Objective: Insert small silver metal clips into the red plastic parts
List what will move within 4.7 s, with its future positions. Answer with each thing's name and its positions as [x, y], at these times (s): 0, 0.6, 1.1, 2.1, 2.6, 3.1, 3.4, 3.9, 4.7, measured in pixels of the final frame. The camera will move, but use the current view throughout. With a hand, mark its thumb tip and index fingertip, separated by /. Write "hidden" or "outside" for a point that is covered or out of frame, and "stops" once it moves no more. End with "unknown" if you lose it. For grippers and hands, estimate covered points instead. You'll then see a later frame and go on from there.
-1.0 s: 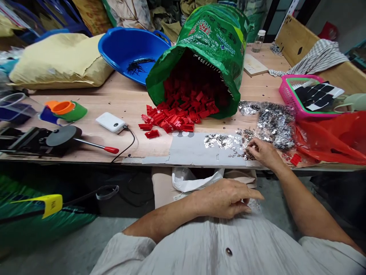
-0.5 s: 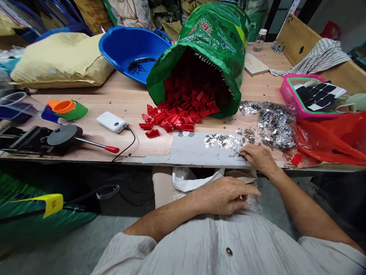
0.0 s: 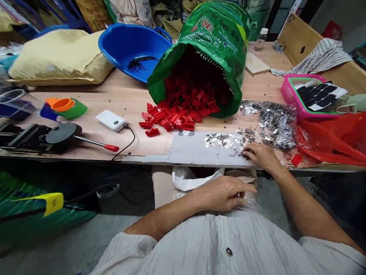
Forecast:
bunch of small metal clips: [244, 155] [242, 154] [249, 147] stops
left hand: [249, 205]/[258, 195] [246, 202]/[255, 192] [240, 200]/[247, 189] [233, 197]/[239, 188] stops
right hand: [245, 152]/[244, 151] [245, 149]/[244, 150] [248, 139]/[243, 138] [248, 137]/[247, 138] [247, 138]/[247, 139] [251, 137]/[249, 136] [251, 142]/[249, 141] [253, 143]/[251, 141] [252, 141]/[252, 141]

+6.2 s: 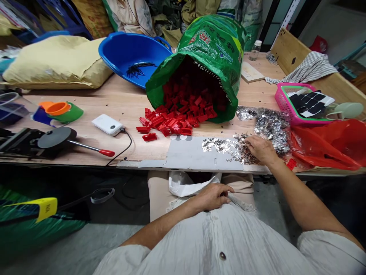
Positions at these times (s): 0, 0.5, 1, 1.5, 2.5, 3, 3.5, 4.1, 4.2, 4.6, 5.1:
bunch of small metal clips: [246, 153] [247, 153] [246, 153] [242, 154] [240, 156] [238, 157] stops
left hand: [230, 202]/[235, 193] [230, 203]/[235, 194] [229, 201]/[235, 193] [236, 153]/[230, 155] [233, 151]/[231, 157] stops
right hand: [248, 144]/[244, 142] [248, 143]/[246, 142] [246, 143]/[245, 143] [240, 148]/[240, 148] [240, 151]/[240, 150] [239, 152]/[237, 153] [240, 150]/[240, 152] [241, 153]/[237, 154] [242, 151]/[238, 152] [242, 154]/[237, 152] [239, 156]/[235, 156]

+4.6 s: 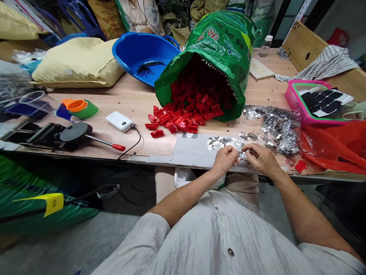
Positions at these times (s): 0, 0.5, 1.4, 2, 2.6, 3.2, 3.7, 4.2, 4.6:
bunch of small metal clips: [242, 156] [241, 156] [245, 157] [252, 155] [253, 155] [252, 155] [253, 154] [250, 155] hidden
left hand: [237, 153]/[237, 157] [236, 151]/[236, 156] [241, 161]/[238, 164] [233, 162]/[230, 162] [228, 164]/[227, 165] [228, 164]/[227, 165] [227, 164]/[227, 165] [234, 158]/[232, 161] [239, 157]/[235, 162]
right hand: [247, 153]/[243, 151] [245, 155]/[240, 155] [248, 152]/[243, 149] [255, 149]/[254, 147] [255, 145]/[256, 147] [254, 145]/[252, 143] [253, 142]/[252, 140] [249, 149]/[249, 147] [241, 157]/[242, 158]

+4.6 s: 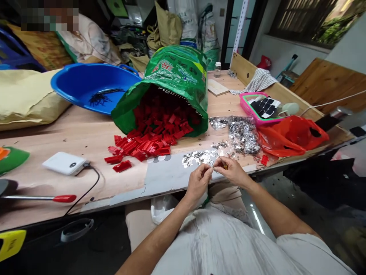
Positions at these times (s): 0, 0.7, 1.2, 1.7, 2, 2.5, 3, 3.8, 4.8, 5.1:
left hand: [213, 169]/[211, 174] [215, 173]/[213, 178] [215, 175]/[214, 179] [212, 178]/[213, 183] [209, 181]/[209, 186] [208, 183]/[207, 188] [208, 183]/[207, 188] [208, 184]/[208, 188] stops
right hand: [214, 169]/[215, 169] [217, 173]/[220, 172] [219, 175]/[222, 173] [238, 164]/[235, 161] [262, 157]/[259, 155] [232, 155]/[234, 156] [230, 155]/[230, 155] [230, 153]/[229, 153] [236, 156]/[233, 156] [235, 155]/[234, 155]

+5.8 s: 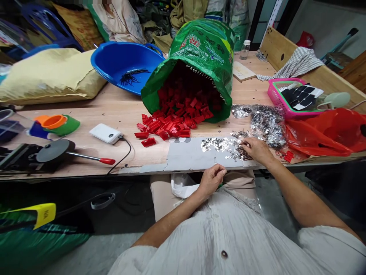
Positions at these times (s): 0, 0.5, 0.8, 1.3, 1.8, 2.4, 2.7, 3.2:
bunch of small metal clips: [241, 152] [232, 152] [229, 153] [215, 157] [204, 167] [207, 165] stops
bunch of red plastic parts: [165, 128] [165, 128] [165, 128] [165, 128] [163, 132] [164, 130] [162, 138] [166, 137]
left hand: [226, 171]/[224, 175] [224, 171]/[223, 175] [222, 170]/[221, 174] [209, 167]/[209, 170] [181, 144]/[174, 134] [181, 136]/[177, 125] [173, 142]/[168, 133] [156, 125]/[145, 118]
right hand: [243, 145]/[241, 145] [238, 148]/[233, 146] [239, 147]/[236, 145] [229, 151]/[228, 149] [229, 154]/[229, 153] [224, 163]/[225, 161] [222, 162]/[222, 161] [212, 134]/[213, 127]

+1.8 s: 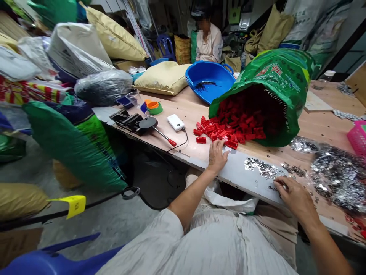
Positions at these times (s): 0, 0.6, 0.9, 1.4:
bunch of small metal clips: [277, 186] [300, 188] stops
left hand: [229, 151]/[226, 141] [230, 144]/[230, 134] [222, 147]/[221, 138] [213, 128]/[206, 120]
right hand: [276, 183]/[275, 182] [269, 189]/[267, 188] [266, 188]/[265, 186] [263, 155]/[264, 148]

